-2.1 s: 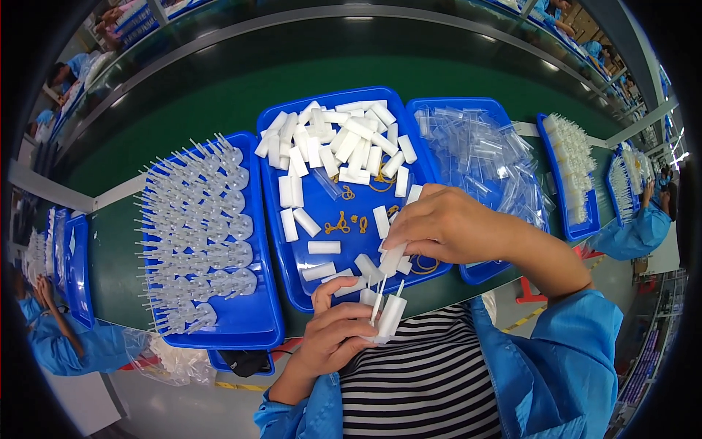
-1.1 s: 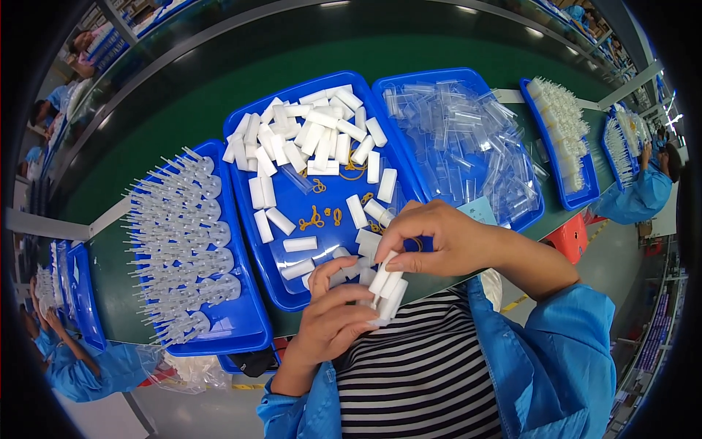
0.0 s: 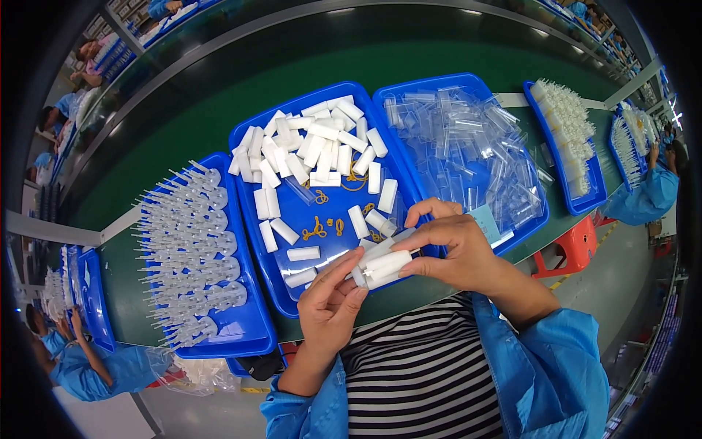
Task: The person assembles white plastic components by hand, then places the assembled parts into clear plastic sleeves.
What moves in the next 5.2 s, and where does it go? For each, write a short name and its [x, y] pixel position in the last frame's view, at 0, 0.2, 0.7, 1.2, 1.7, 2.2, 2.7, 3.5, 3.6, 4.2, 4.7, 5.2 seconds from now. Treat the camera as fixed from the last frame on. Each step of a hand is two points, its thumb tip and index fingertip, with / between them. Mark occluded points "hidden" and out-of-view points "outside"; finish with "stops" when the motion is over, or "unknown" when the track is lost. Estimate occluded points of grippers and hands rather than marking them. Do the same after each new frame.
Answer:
white multi-pronged plastic assembly: [375, 270] [378, 270] [383, 292] [393, 300] [400, 273] [403, 264] [403, 262] [402, 260] [402, 259] [395, 259] [404, 259] [402, 262]
white plastic block: [387, 264] [385, 272] [388, 295] [387, 306] hidden hidden hidden hidden hidden hidden hidden hidden
clear plastic sleeve: hidden hidden hidden hidden hidden [482, 189] [454, 227] [435, 237] [437, 236] [422, 240] [429, 240] [431, 248]
left hand: [365, 289]/[355, 255] [372, 293]/[365, 260] [395, 306]/[387, 282] [394, 310]/[387, 294] [380, 272]/[378, 254] [403, 268]/[394, 249] [410, 269]/[407, 249] [412, 270]/[408, 253] [410, 270]/[406, 251] [404, 260]/[397, 249] [417, 269]/[399, 249] [417, 274]/[398, 257]
right hand: [402, 277]/[397, 252] [398, 281]/[395, 259] [399, 301]/[410, 284] [434, 296]/[436, 276] [490, 202]/[483, 189] [477, 202]/[477, 190] [464, 231]/[455, 196] [449, 234]/[441, 215] [449, 232]/[438, 218] [439, 240]/[436, 226] [438, 244]/[437, 232] [435, 253]/[442, 235]

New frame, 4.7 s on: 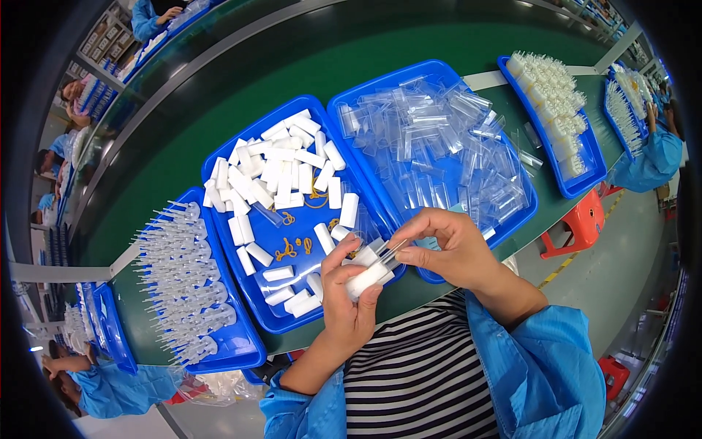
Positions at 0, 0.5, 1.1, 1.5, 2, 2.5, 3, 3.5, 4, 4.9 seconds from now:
white multi-pronged plastic assembly: [367, 274] [365, 278] [364, 278] [364, 277] [363, 279] [362, 279] [355, 279] stops
clear plastic sleeve: [392, 254] [393, 262] [403, 254] [395, 259] [387, 262] [387, 266] [377, 264] [372, 265] [376, 268] [377, 274]
right hand: [401, 257]/[399, 244] [398, 266]/[404, 247] [422, 246]/[427, 228] [408, 253]/[413, 237] [401, 255]/[407, 236] [403, 255]/[401, 238] [395, 264]/[402, 245] [388, 265]/[397, 251] [391, 269]/[399, 251] [397, 266]/[404, 247]

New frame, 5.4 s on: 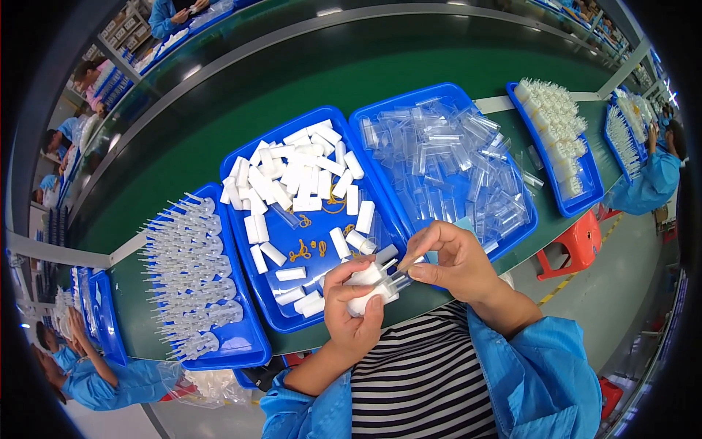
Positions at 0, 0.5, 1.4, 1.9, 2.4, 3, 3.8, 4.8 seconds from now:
white multi-pronged plastic assembly: [372, 290] [369, 289] [377, 283] [386, 278] [385, 283] [377, 279] [388, 283] [387, 283]
clear plastic sleeve: [395, 280] [392, 279] [387, 292] hidden hidden hidden hidden hidden
clear plastic sleeve: hidden hidden hidden hidden hidden hidden [442, 209] [436, 224]
left hand: [379, 294]/[368, 287] [378, 292]/[369, 285] [392, 307]/[360, 255] [397, 287]/[385, 265] [384, 284]/[379, 271] [394, 291]/[381, 269] [397, 289]/[391, 274] unknown
right hand: [411, 272]/[416, 255] [404, 274]/[412, 258] [398, 297]/[403, 278] [401, 292]/[405, 283] [434, 186]/[441, 177] [402, 283]/[397, 266] [433, 218]/[440, 209] [448, 227]/[447, 214]

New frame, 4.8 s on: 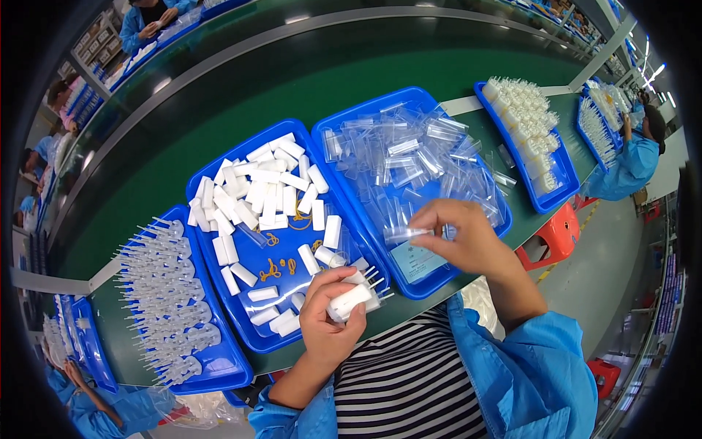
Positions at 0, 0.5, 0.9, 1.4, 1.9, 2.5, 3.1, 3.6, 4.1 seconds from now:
white multi-pronged plastic assembly: [360, 297] [359, 297] [358, 297] [360, 294] [357, 292] [356, 295] [354, 302] [351, 304] [349, 306]
clear plastic sleeve: [406, 234] [398, 277] [387, 277] [389, 274] [379, 278] [374, 281] [377, 285] [371, 292] [372, 295]
right hand: [419, 236]/[417, 223] [407, 288]/[404, 276] [400, 280]/[390, 262] [401, 272]/[388, 252] [396, 276]/[388, 257] [391, 282]/[383, 263] [389, 280]/[384, 266] [387, 290]/[383, 274] [385, 291]/[382, 277]

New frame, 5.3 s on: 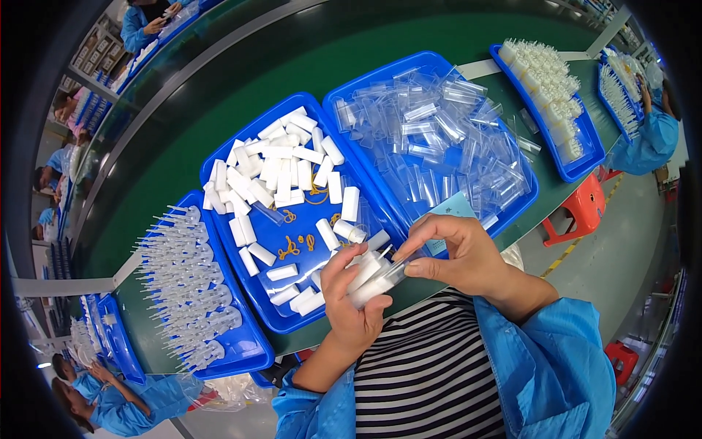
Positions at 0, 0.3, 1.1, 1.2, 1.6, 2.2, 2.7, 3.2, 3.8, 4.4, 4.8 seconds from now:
white multi-pronged plastic assembly: [371, 281] [375, 285] [379, 269] [379, 272] [380, 272] [372, 272] [374, 269] [374, 269] [375, 267] [375, 266] [365, 268]
clear plastic sleeve: hidden hidden hidden hidden hidden hidden [418, 231] [396, 244] [399, 247] [398, 246] [393, 248]
left hand: [395, 294]/[358, 265] [401, 305]/[358, 265] [388, 283]/[368, 249] [390, 285]/[381, 255] [382, 278]/[370, 259] [374, 276]/[364, 257] [382, 273]/[374, 255] [386, 271]/[375, 254] [384, 271]/[373, 252] [384, 270]/[373, 253] [372, 268]/[363, 257]
right hand: [408, 271]/[403, 254] [413, 278]/[416, 259] [400, 290]/[405, 276] [401, 290]/[404, 278] [421, 250]/[420, 242] [432, 160]/[421, 147] [421, 230]/[411, 206] [412, 245]/[394, 220] [411, 239]/[401, 229] [413, 244]/[399, 224] [406, 256]/[401, 232]

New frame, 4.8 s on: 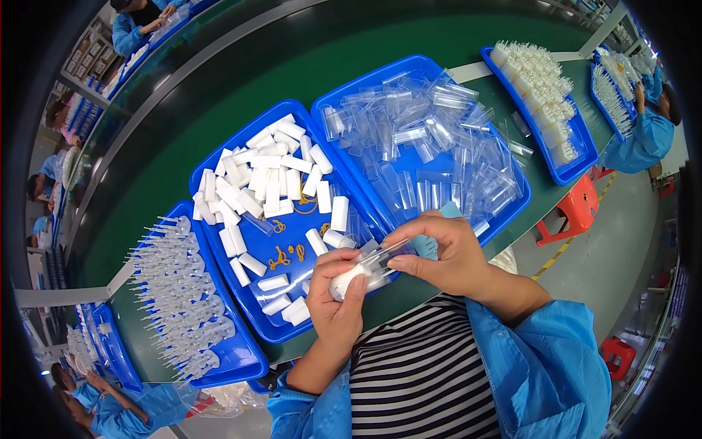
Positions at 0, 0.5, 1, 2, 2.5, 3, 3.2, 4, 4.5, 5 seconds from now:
white multi-pronged plastic assembly: [355, 279] [361, 280] [358, 282] [368, 286] [372, 287] [379, 282] [378, 289] [367, 273] [371, 278] [377, 275]
clear plastic sleeve: [383, 258] [380, 268] [379, 273] [378, 288] [381, 296] hidden hidden hidden hidden hidden
clear plastic sleeve: hidden hidden hidden hidden hidden hidden hidden [420, 183] [423, 252] [396, 265]
left hand: [363, 278]/[353, 267] [369, 279]/[361, 270] [354, 277]/[355, 271] [378, 295]/[356, 270] [389, 325]/[322, 276] [382, 298]/[374, 264] [376, 297]/[368, 269] [366, 282]/[353, 262] [378, 283]/[368, 264] [387, 282]/[377, 265]
right hand: [397, 266]/[391, 242] [398, 267]/[388, 246] [390, 281]/[386, 256] [398, 289]/[392, 268] [390, 303]/[380, 262] [398, 309]/[387, 297] [404, 302]/[395, 290] [423, 183]/[425, 175] [420, 264]/[409, 250] [411, 268]/[400, 238]

